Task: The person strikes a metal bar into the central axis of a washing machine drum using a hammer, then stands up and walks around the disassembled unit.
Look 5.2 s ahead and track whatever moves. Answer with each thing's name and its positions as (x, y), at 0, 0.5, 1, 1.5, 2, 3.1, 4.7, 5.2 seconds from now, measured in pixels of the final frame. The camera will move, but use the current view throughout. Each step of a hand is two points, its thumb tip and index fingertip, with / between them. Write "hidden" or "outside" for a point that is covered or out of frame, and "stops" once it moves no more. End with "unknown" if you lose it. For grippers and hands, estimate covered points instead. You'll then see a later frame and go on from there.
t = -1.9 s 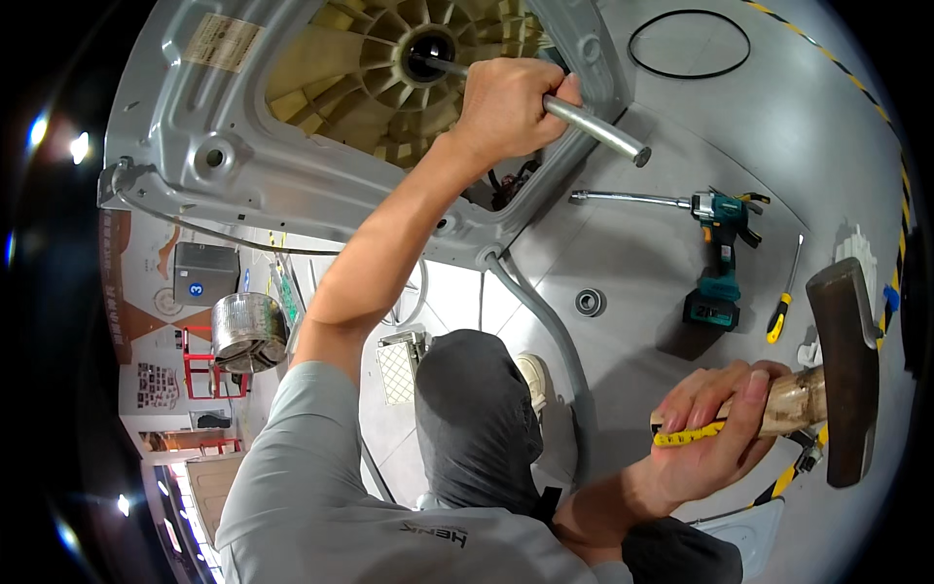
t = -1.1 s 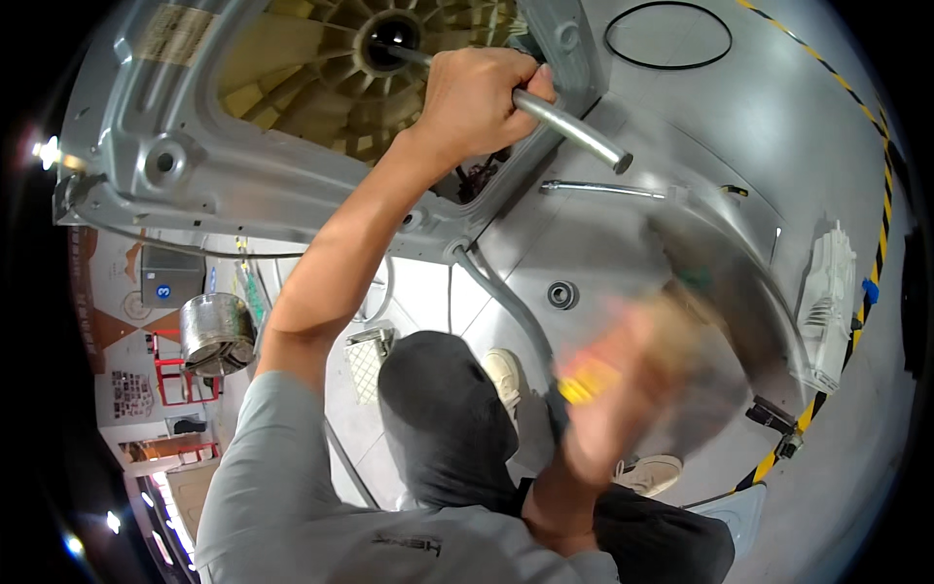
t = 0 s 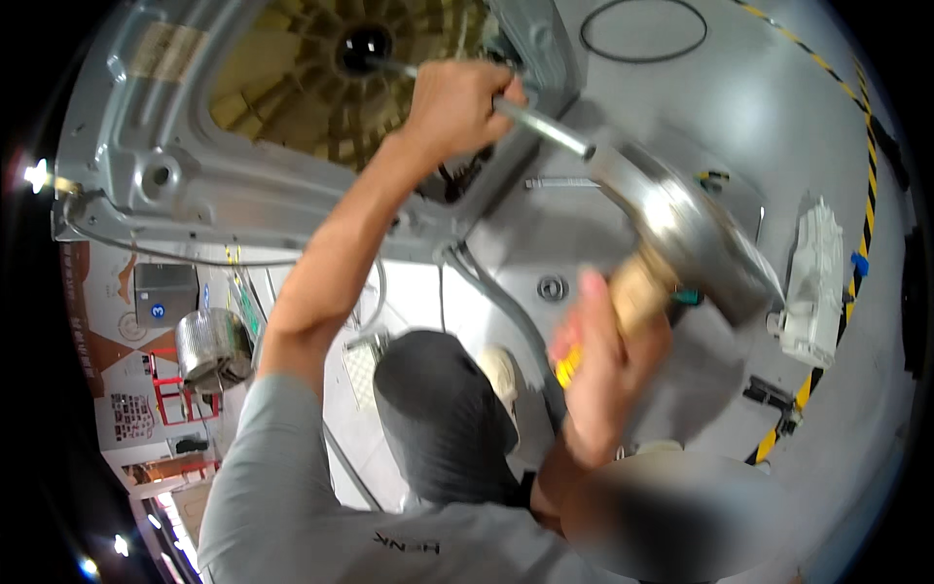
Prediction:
long steel bar: (506, 108) (500, 92) (501, 95) (475, 90) (498, 104) (513, 96) (488, 128) (498, 111)
hammer with wooden handle and yellow label: (649, 277) (802, 477) (687, 293) (759, 351) (737, 336) (815, 448) (725, 347) (753, 402)
left hand: (517, 84)/(492, 93) (519, 69)/(484, 86) (521, 75)/(498, 90) (491, 61)/(465, 76) (516, 81)/(488, 94) (527, 81)/(504, 91) (513, 105)/(480, 111) (515, 98)/(487, 102)
right hand: (596, 274)/(599, 278) (801, 460)/(764, 451) (692, 302)/(674, 287) (757, 355)/(716, 321) (748, 337)/(701, 321) (839, 454)/(822, 395) (744, 345)/(700, 333) (777, 417)/(745, 378)

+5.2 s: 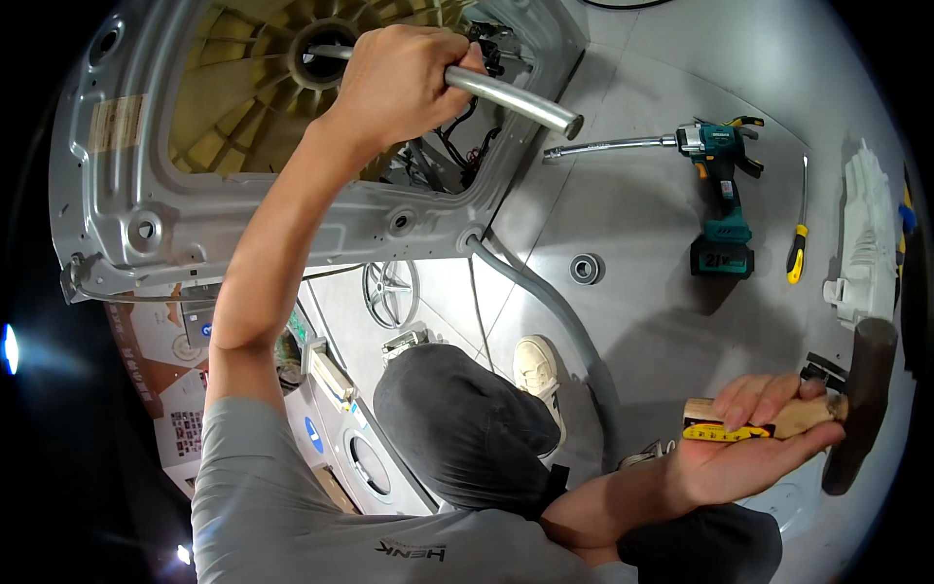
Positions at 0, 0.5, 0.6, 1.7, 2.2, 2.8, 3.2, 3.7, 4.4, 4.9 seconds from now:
long steel bar: (460, 77) (474, 82) (457, 81) (465, 68) (478, 71) (457, 59) (454, 76) (478, 66) (464, 81) (466, 57)
hammer with wooden handle and yellow label: (810, 413) (801, 398) (801, 411) (827, 415) (816, 404) (831, 458) (776, 347) (800, 402) (765, 368) (789, 444)
left hand: (475, 57)/(444, 70) (460, 78)/(454, 75) (457, 77)/(450, 73) (462, 66)/(446, 65) (457, 78)/(459, 69) (449, 68)/(450, 59) (438, 84)/(437, 77) (460, 74)/(454, 69) (485, 67)/(449, 77) (482, 49)/(454, 55)
right hand: (836, 432)/(803, 381) (836, 414)/(791, 361) (831, 425)/(792, 373) (852, 441)/(825, 377) (848, 419)/(809, 371) (853, 469)/(835, 421) (806, 338)/(743, 336) (832, 413)/(789, 374) (797, 367)/(752, 337) (811, 472)/(787, 402)

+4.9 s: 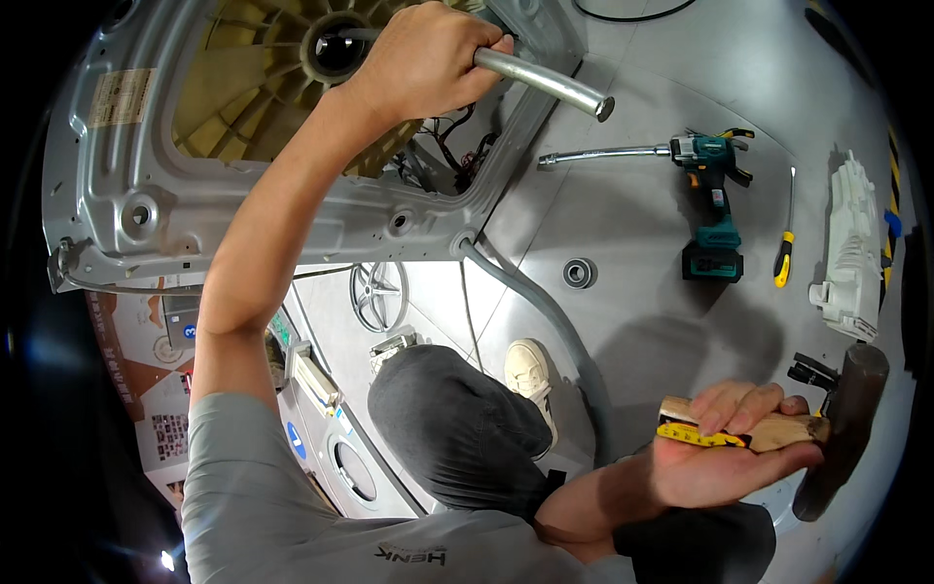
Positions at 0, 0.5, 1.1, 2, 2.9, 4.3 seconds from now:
long steel bar: (489, 58) (515, 64) (497, 100) (478, 79) (484, 73) (510, 82)
hammer with wooden handle and yellow label: (791, 429) (776, 360) (749, 347) (751, 332) (724, 303) (803, 364)
left hand: (506, 52)/(477, 55) (510, 61)/(483, 63) (502, 87)/(478, 93) (482, 75)/(476, 74) (471, 72)/(464, 63) (490, 86)/(493, 80)
right hand: (813, 454)/(788, 390) (806, 361)/(752, 338) (779, 342)/(728, 328) (784, 335)/(735, 315) (755, 310)/(704, 297) (841, 359)/(795, 339)

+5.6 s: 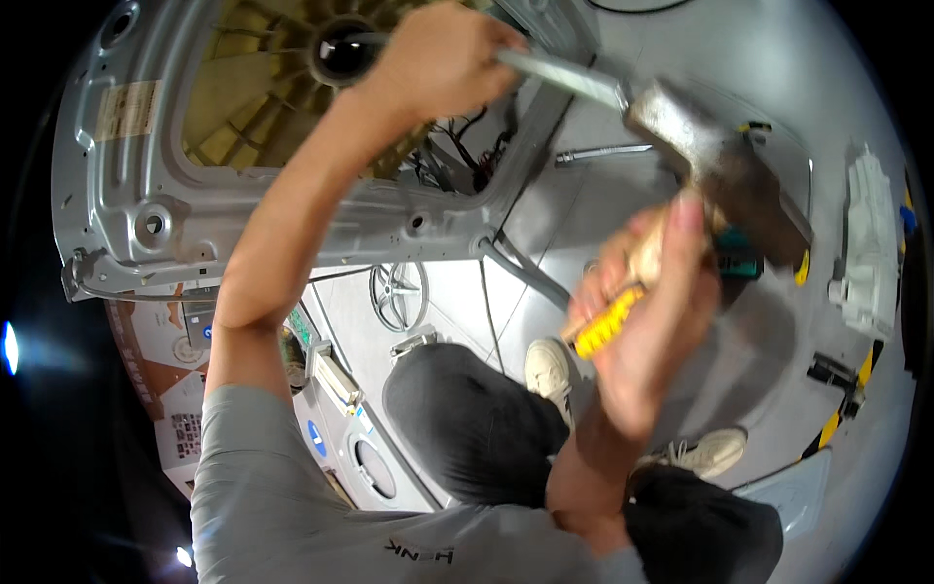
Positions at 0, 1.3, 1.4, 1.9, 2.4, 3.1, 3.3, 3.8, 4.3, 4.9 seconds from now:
long steel bar: (511, 58) (520, 116) (512, 117) (486, 114) (506, 78) (494, 106) (513, 128) (507, 103) (508, 106) (496, 103)
hammer with wooden handle and yellow label: (682, 222) (770, 336) (768, 338) (740, 333) (761, 372) (731, 321) (739, 331) (739, 332) (737, 322) (799, 367)
left hand: (500, 53)/(487, 52) (533, 94)/(495, 109) (529, 98)/(492, 110) (504, 96)/(469, 102) (508, 67)/(488, 68) (488, 104)/(492, 100) (526, 104)/(496, 118) (524, 88)/(499, 95) (516, 94)/(491, 100) (496, 98)/(491, 96)
right hand: (698, 201)/(641, 234) (802, 326)/(752, 323) (804, 328)/(752, 324) (773, 325)/(718, 321) (756, 340)/(712, 323) (762, 311)/(707, 308) (774, 323)/(721, 314) (776, 324)/(729, 307) (768, 311)/(721, 299) (822, 379)/(777, 339)

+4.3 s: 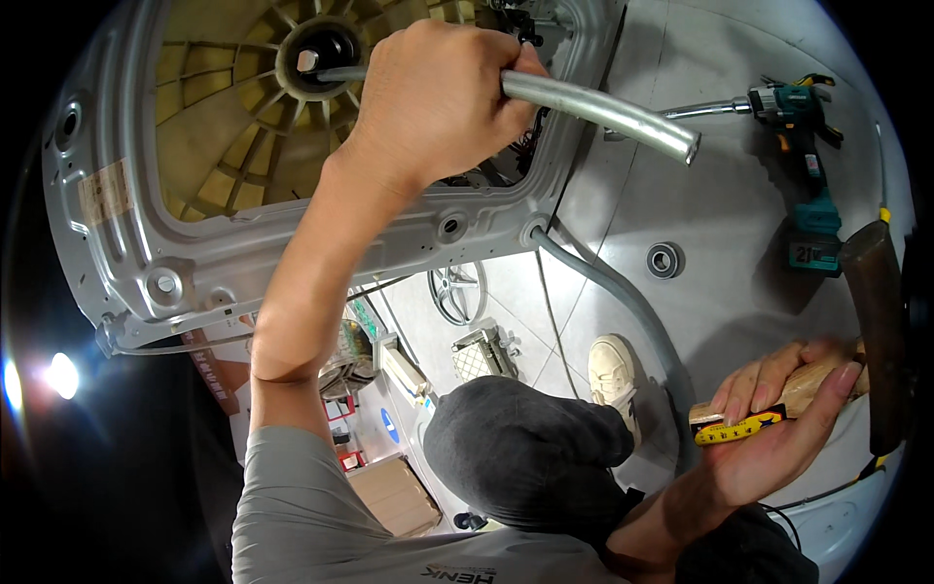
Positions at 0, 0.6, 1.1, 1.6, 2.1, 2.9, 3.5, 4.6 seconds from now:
long steel bar: (518, 85) (504, 82) (521, 68) (525, 47) (537, 29) (398, 20) (482, 60) (496, 92)
hammer with wooden handle and yellow label: (820, 380) (872, 447) (868, 409) (853, 372) (842, 363) (788, 341) (759, 299) (828, 432)
left hand: (524, 67)/(495, 80) (501, 76)/(496, 75) (506, 80)/(517, 68) (518, 59)/(526, 46) (539, 22)/(522, 30) (405, 1)/(413, 12) (492, 36)/(472, 55) (504, 63)/(483, 78)

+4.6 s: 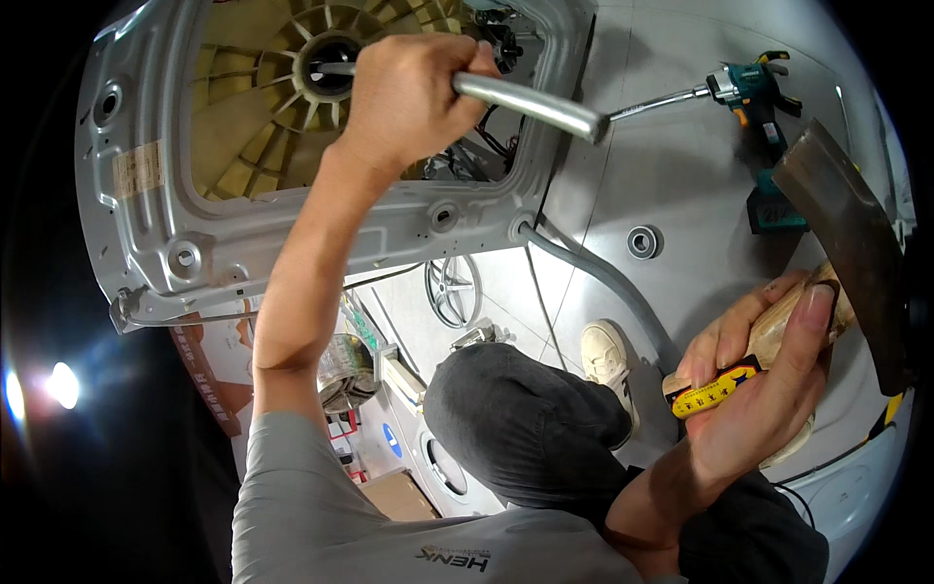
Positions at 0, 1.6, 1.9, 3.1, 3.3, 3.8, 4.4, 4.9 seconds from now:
long steel bar: (468, 83) (459, 50) (465, 51) (450, 44) (445, 67) (431, 45) (480, 80) (492, 134)
hammer with wooden handle and yellow label: (795, 307) (822, 333) (835, 337) (690, 184) (784, 268) (727, 228) (809, 298) (791, 286)
left hand: (473, 61)/(458, 74) (464, 51)/(468, 43) (448, 55)/(450, 47) (444, 46)/(441, 39) (444, 64)/(437, 61) (438, 56)/(437, 44) (483, 75)/(485, 76) (498, 100)/(467, 122)
right hand: (832, 286)/(765, 297) (836, 289)/(779, 284) (872, 329)/(812, 315) (742, 206)/(675, 222) (812, 253)/(746, 274) (731, 207)/(675, 248) (845, 282)/(788, 289) (825, 270)/(770, 281)

